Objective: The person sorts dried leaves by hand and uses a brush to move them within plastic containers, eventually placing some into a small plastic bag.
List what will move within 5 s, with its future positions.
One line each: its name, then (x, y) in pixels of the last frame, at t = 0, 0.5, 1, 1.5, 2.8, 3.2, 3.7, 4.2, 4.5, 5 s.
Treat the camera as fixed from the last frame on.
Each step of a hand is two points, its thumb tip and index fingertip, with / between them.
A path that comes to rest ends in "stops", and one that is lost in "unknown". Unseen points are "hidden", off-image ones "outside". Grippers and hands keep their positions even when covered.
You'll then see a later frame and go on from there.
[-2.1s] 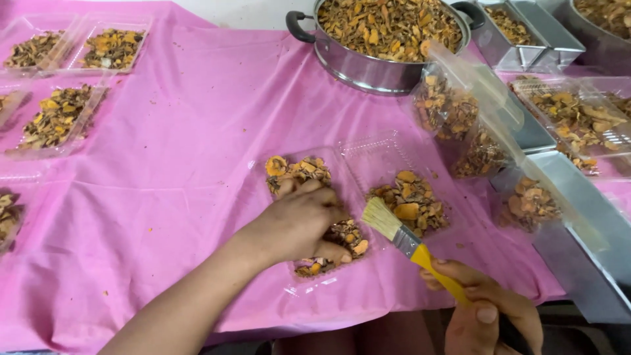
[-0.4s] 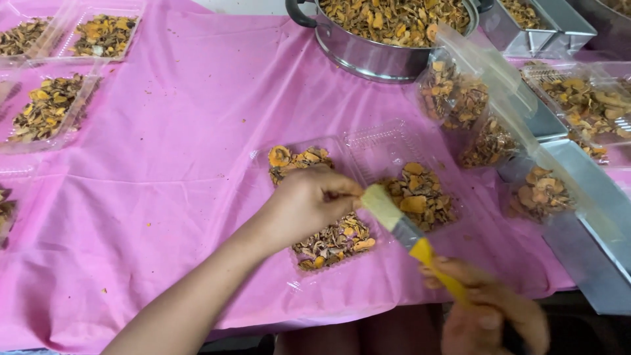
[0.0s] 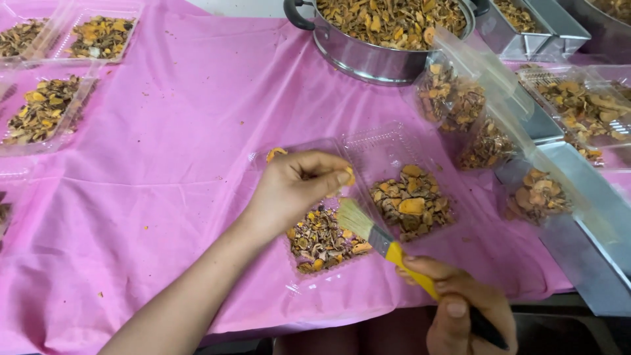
yellow-handled paintbrush: (402, 259) (438, 251) (431, 250) (420, 250) (391, 255) (393, 252) (420, 257) (390, 255) (382, 247) (421, 249)
left hand: (346, 180)/(350, 169) (358, 240)/(353, 195) (338, 221)/(329, 226) (350, 189)/(356, 179) (336, 199)/(344, 196) (329, 172)/(337, 163) (311, 257)/(306, 220) (333, 194)/(346, 186) (335, 174)/(347, 165) (333, 241)/(321, 195)
right hand: (460, 305)/(443, 286) (500, 308)/(475, 284) (498, 295)/(479, 278) (479, 313)/(452, 285) (438, 293)/(414, 269) (429, 298)/(411, 286) (473, 306)/(461, 287) (441, 307)/(421, 293) (424, 300)/(410, 282) (474, 295)/(460, 279)

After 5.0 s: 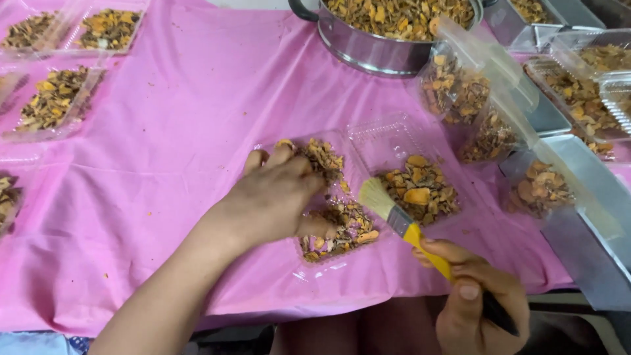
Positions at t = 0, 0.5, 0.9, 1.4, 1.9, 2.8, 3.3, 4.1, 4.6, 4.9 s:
yellow-handled paintbrush: (420, 242) (419, 247) (424, 255) (409, 259) (441, 258) (387, 245) (421, 241) (393, 244) (432, 241) (428, 240)
left hand: (333, 234)/(323, 189) (302, 221)/(303, 228) (342, 195)/(338, 194) (316, 159)/(312, 154) (337, 253)/(341, 222) (339, 171)/(349, 162) (317, 198)/(309, 187) (339, 183)/(343, 173) (331, 261)/(346, 216) (340, 233)/(322, 233)
right hand: (471, 287)/(459, 272) (478, 300)/(464, 279) (474, 312)/(447, 304) (465, 303)/(442, 282) (507, 309)/(480, 293) (439, 298)/(422, 283) (471, 285)/(460, 271) (436, 285)/(427, 274) (482, 283)/(471, 270) (478, 282)/(463, 268)

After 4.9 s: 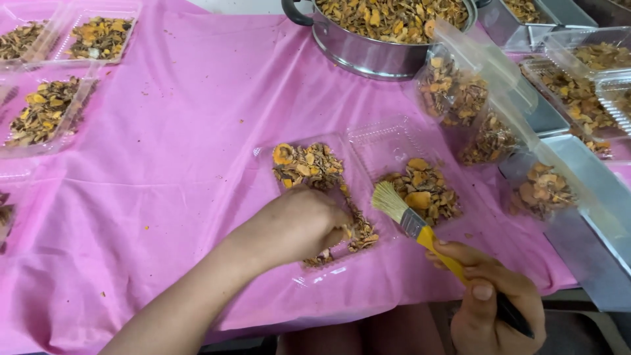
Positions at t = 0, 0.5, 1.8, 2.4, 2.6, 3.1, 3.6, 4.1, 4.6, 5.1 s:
yellow-handled paintbrush: (432, 243) (423, 261) (465, 263) (456, 257) (445, 259) (428, 278) (404, 272) (404, 231) (372, 241) (411, 241)
left hand: (341, 236)/(323, 237) (345, 203)/(357, 189) (373, 257)/(355, 219) (375, 250)/(350, 220) (371, 242)/(352, 236) (358, 218)/(367, 217) (350, 192)/(360, 183) (310, 197)/(307, 199) (309, 257)/(309, 225) (310, 258)/(319, 214)
right hand: (485, 284)/(469, 270) (483, 304)/(455, 284) (542, 315)/(516, 295) (521, 303)/(504, 286) (506, 303)/(487, 291) (493, 318)/(472, 309) (457, 302)/(440, 287) (426, 268)/(419, 256) (397, 269)/(388, 257) (439, 269)/(426, 260)

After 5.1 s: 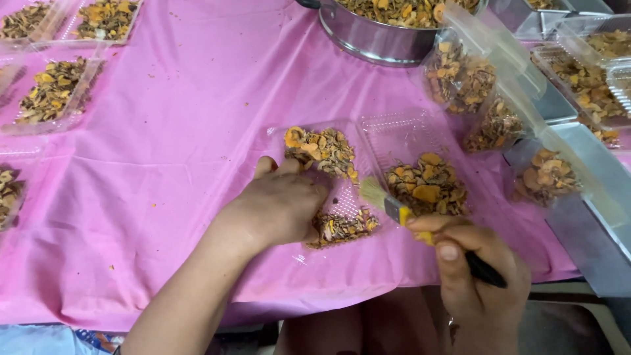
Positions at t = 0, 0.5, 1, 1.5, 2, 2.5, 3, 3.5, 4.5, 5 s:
yellow-handled paintbrush: (412, 220) (405, 239) (417, 233) (435, 234) (446, 226) (434, 199) (423, 196) (408, 175) (392, 177) (364, 186)
open clear clamshell container of dried slices: (371, 178) (371, 178) (381, 163) stops
left hand: (313, 239)/(322, 197) (328, 233)/(313, 228) (328, 206)/(327, 204) (345, 186)/(350, 186) (349, 161)/(346, 161) (324, 181)/(304, 174) (319, 225)/(310, 211) (316, 234)/(327, 200) (310, 207)/(325, 196) (301, 196)/(317, 187)
right hand: (439, 246)/(427, 239) (441, 255)/(429, 248) (464, 249)/(450, 249) (481, 278)/(463, 270) (486, 256)/(466, 248) (438, 222)/(429, 217) (396, 203)/(408, 205) (364, 174)/(389, 182) (398, 176)/(384, 175) (379, 187)/(361, 184)

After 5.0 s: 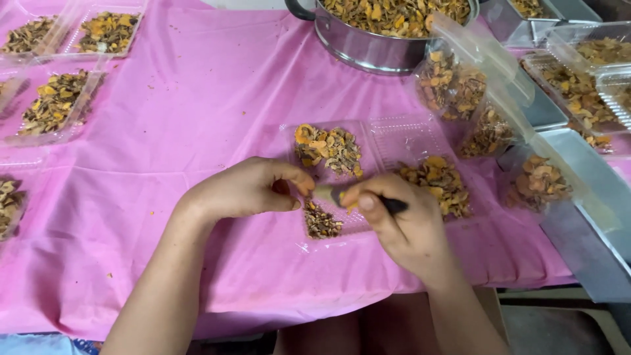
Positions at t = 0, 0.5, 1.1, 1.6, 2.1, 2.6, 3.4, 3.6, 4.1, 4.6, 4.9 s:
yellow-handled paintbrush: (353, 198) (389, 183) (437, 151) (422, 175) (435, 173) stops
open clear clamshell container of dried slices: (375, 174) (343, 166) (334, 166) (352, 179) (356, 178) (361, 184) (374, 183) stops
small clear zip bag: hidden hidden hidden hidden hidden (619, 214) (449, 153) (348, 162) (319, 156) (286, 128) (276, 136)
left hand: (296, 206)/(312, 196) (265, 175)/(281, 161) (249, 169)/(251, 165) (280, 179)/(283, 172) (290, 185)/(282, 192) (289, 193)/(299, 190) (369, 213)/(307, 127) (369, 226)/(316, 119) (347, 210)/(302, 110) (272, 150)/(286, 110) (278, 157)/(291, 116)
right hand: (370, 198)/(354, 195) (430, 200)/(409, 189) (452, 172)/(443, 162) (416, 210)/(417, 197) (613, 228)/outside outside (479, 159)/(448, 131) (330, 125)/(377, 134) (320, 98)/(331, 131) (306, 142)/(302, 119) (296, 158)/(286, 127)

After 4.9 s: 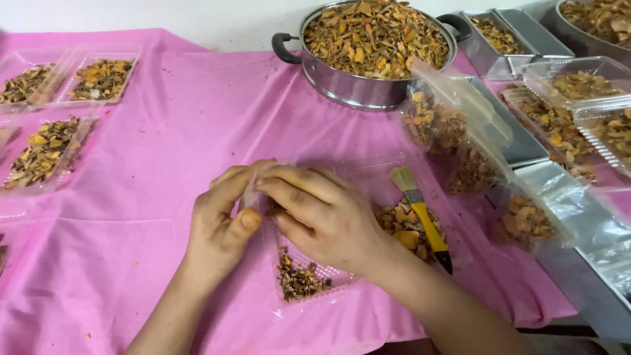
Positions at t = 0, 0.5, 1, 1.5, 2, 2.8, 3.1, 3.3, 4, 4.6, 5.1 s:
small clear zip bag: (252, 189) (276, 200) (268, 190) (256, 173) (271, 185) (294, 181) (286, 176) (286, 179) (293, 183) (296, 180) (261, 200)
handful of dried orange slices: (302, 202) (302, 202) (302, 202) (290, 195) (306, 193) (310, 157) (300, 164) (289, 175) (293, 185) (292, 192) (256, 210)
left hand: (252, 215)/(270, 165) (284, 234)/(296, 184) (290, 223)/(284, 172) (271, 199)/(255, 157) (281, 215)/(269, 167) (301, 207)/(283, 166) (298, 200)/(275, 161) (296, 201)/(271, 162) (305, 209)/(282, 159) (312, 210)/(282, 154) (277, 173)/(289, 170)
right hand: (274, 209)/(261, 181) (296, 199)/(299, 207) (281, 208)/(279, 185) (295, 214)/(283, 180) (307, 187)/(296, 176) (305, 153)/(311, 135) (294, 164)/(297, 144) (296, 172)/(287, 155) (312, 175)/(297, 157) (325, 161)/(308, 135) (295, 205)/(291, 191)

